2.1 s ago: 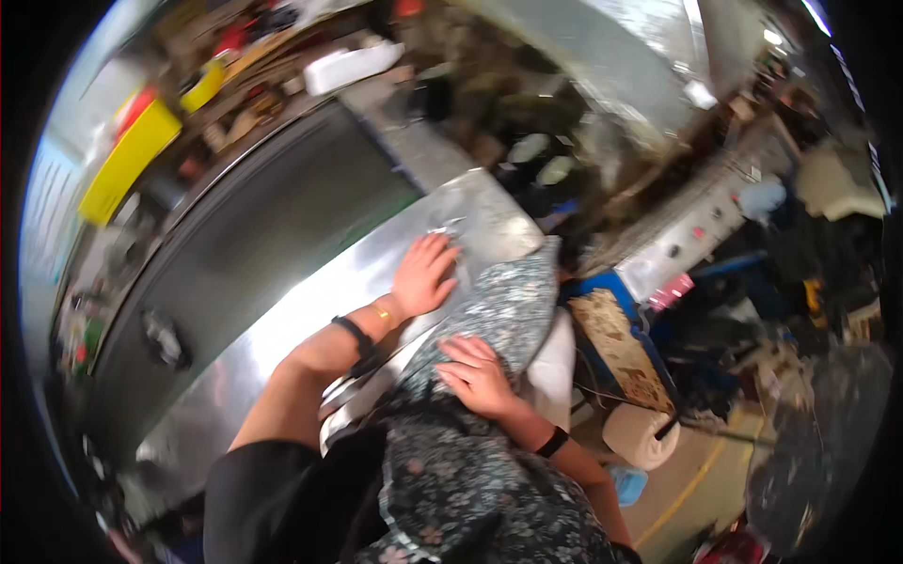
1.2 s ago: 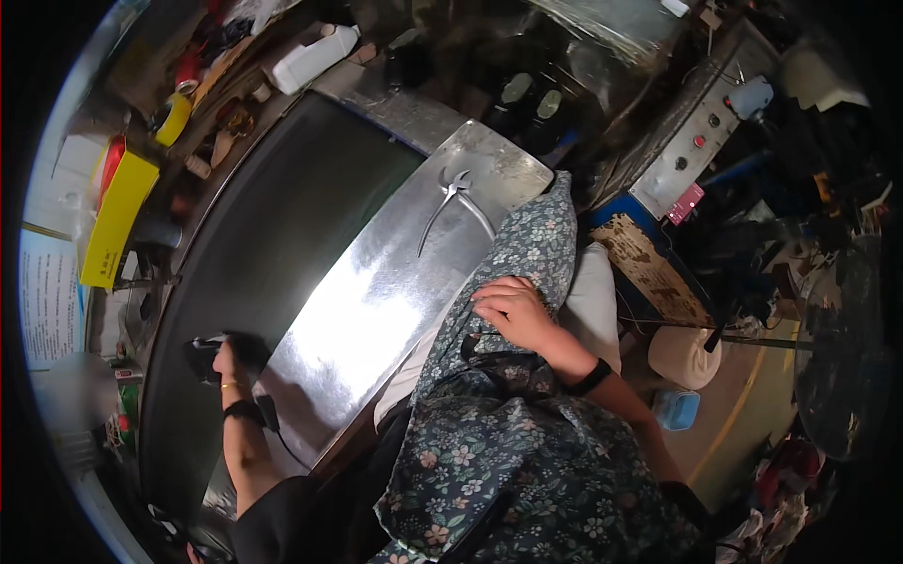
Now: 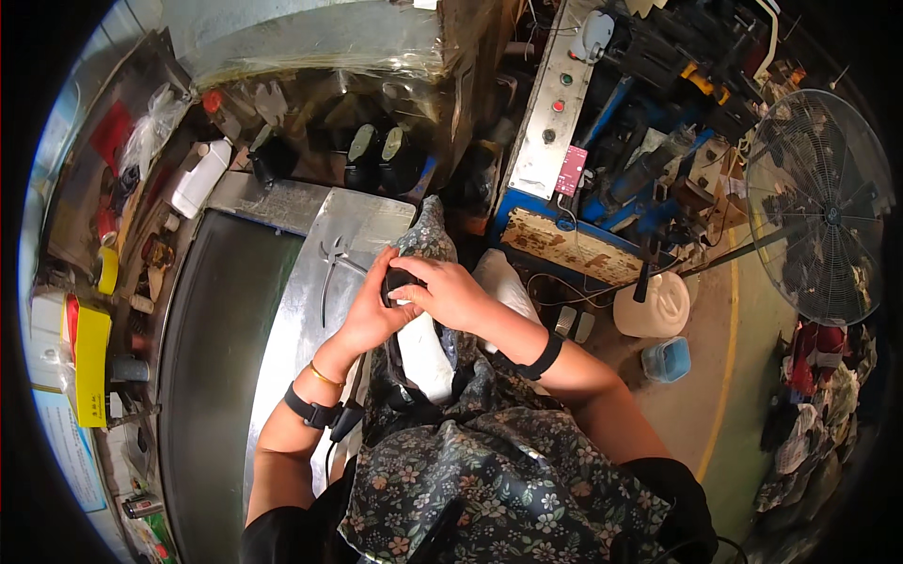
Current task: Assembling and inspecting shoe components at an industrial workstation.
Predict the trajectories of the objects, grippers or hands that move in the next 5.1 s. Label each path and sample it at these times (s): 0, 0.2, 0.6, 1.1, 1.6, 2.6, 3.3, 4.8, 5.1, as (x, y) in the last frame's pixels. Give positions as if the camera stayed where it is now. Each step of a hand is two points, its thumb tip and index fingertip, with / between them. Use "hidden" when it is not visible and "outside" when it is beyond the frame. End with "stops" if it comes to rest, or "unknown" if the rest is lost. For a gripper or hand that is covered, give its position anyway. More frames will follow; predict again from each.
black shoe on a last with white insole: (420, 338) (416, 324) (400, 343) (405, 330) (373, 338) (383, 338) (393, 344) hidden hidden
left hand: (420, 308)/(396, 252) (415, 284)/(396, 243) (418, 294)/(406, 268) (423, 282)/(411, 258) (385, 265)/(375, 277) (415, 260)/(430, 251) (433, 312)/(429, 254) (311, 277)/(288, 261) (312, 280)/(287, 267)
right hand: (402, 298)/(398, 264) (424, 317)/(430, 279) (451, 290)/(437, 306) (444, 304)/(445, 293) (406, 306)/(429, 279) (422, 255)/(408, 260) (427, 289)/(419, 250) (278, 308)/(275, 299) (253, 455)/(212, 404)

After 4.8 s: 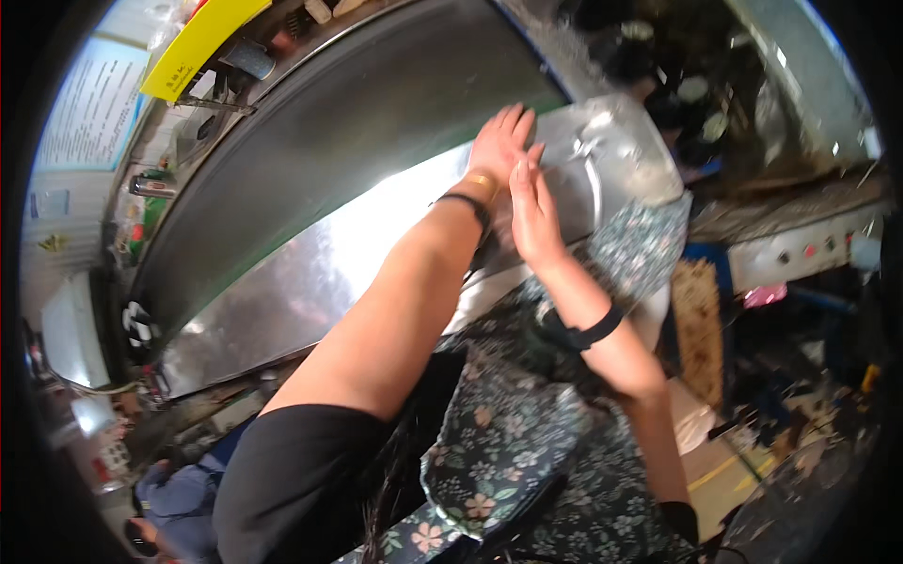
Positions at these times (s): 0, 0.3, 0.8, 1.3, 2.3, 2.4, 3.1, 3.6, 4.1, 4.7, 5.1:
left hand: (534, 148)/(525, 112) (532, 150)/(519, 116) (533, 146)/(520, 112) (530, 147)/(516, 112) (533, 146)/(520, 110) (535, 147)/(523, 111) (491, 83)/(472, 77) (557, 35)/(569, 38) (448, 218)/(453, 215) (533, 140)/(528, 130) (514, 142)/(507, 139)
right hand: (515, 167)/(505, 147) (377, 338)/(360, 223) (376, 208)/(381, 131) (314, 305)/(292, 190) (363, 201)/(361, 131) (377, 189)/(383, 127) (376, 556)/(287, 459) outside/(295, 523) (464, 266)/(456, 183) (647, 495)/(772, 281) (676, 342)/(625, 226)

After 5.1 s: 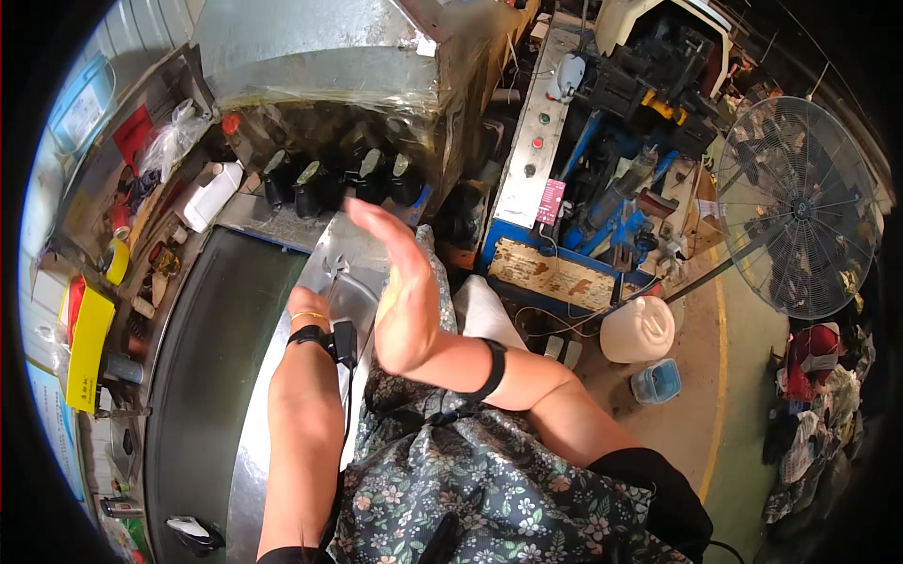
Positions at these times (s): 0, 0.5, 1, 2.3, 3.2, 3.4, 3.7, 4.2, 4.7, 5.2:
black shoe on a last with white insole: (193, 534) hidden hidden (187, 499) (416, 272) (456, 317) (451, 311) (434, 308) (428, 315) (444, 318)
left hand: (331, 298)/(326, 300) (373, 281)/(368, 281) (299, 255)/(300, 254) (206, 500)/(210, 501) (379, 374)/(368, 330) (435, 336)/(402, 269) (450, 303)/(423, 249) (442, 276)/(426, 251) (426, 289)/(415, 273) (437, 281)/(420, 267)
right hand: (368, 274)/(319, 261) (299, 397)/(293, 388) (458, 358)/(446, 339) (526, 339)/(531, 339) (428, 215)/(434, 188) (431, 276)/(432, 247) (433, 287)/(429, 255) (457, 323)/(453, 311) (448, 311)/(455, 320) (462, 307)/(454, 309)

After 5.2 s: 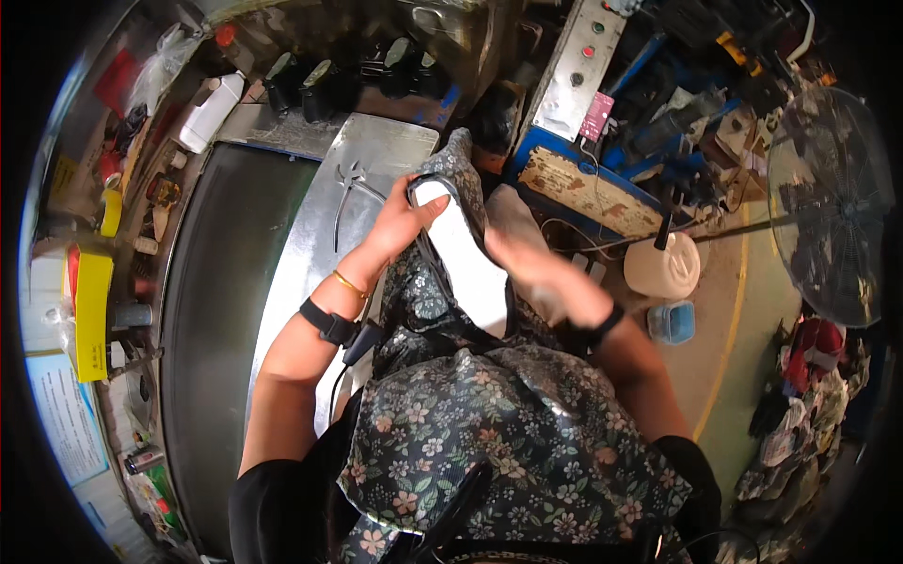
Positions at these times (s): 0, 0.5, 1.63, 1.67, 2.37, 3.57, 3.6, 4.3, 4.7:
black shoe on a last with white insole: (460, 258) (462, 263) (445, 249) (447, 250) (460, 262) (407, 166) (393, 143) (355, 86) (355, 86)
left hand: (446, 197)/(425, 178) (451, 195)/(425, 174) (399, 204)/(419, 192) (398, 189)/(424, 179) (463, 192)/(471, 180) (377, 236)/(362, 212) (377, 234)/(363, 210) (371, 230)/(357, 209) (368, 229)/(355, 210)
right hand: (477, 227)/(466, 226) (458, 214)/(474, 211) (456, 234)/(475, 193) (457, 235)/(476, 194) (488, 176)/(463, 172) (458, 140)/(440, 136) (435, 120)/(427, 112) (475, 281)/(459, 274) (542, 210)/(546, 194)

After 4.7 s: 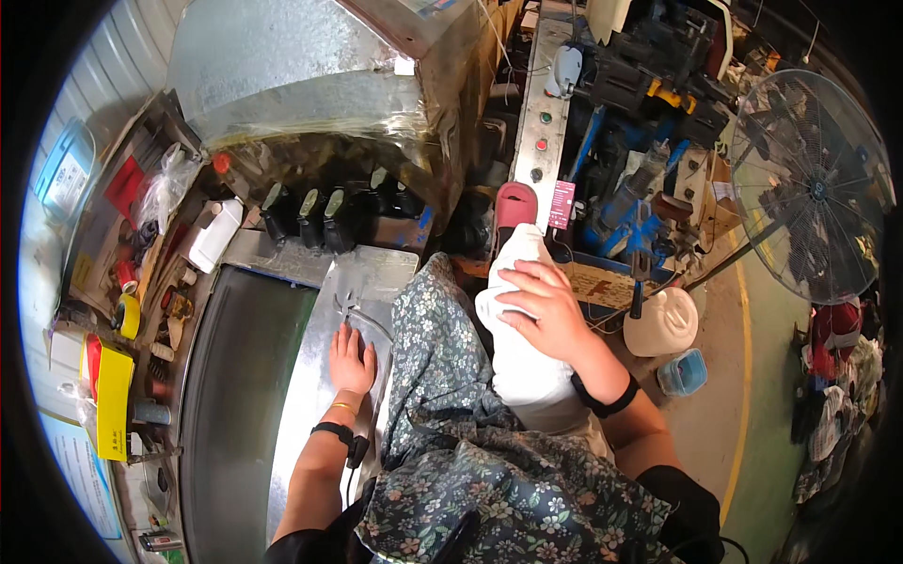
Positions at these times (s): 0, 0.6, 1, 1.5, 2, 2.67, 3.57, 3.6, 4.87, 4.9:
left hand: (369, 348)/(356, 331) (367, 356)/(354, 339) (360, 349)/(349, 331) (451, 379)/(456, 359) (436, 399)/(439, 391) (420, 406)/(421, 396) (433, 411)/(432, 392) (433, 411)/(432, 392) (481, 378)/(482, 372) (481, 376)/(481, 370)
right hand: (507, 315)/(507, 300) (493, 320)/(492, 316) (504, 308)/(507, 306) (568, 313)/(570, 308) (568, 314)/(581, 280) (537, 313)/(554, 281) (542, 314)/(551, 284) (541, 314)/(551, 283) (589, 425)/(594, 419) (585, 423)/(590, 418)

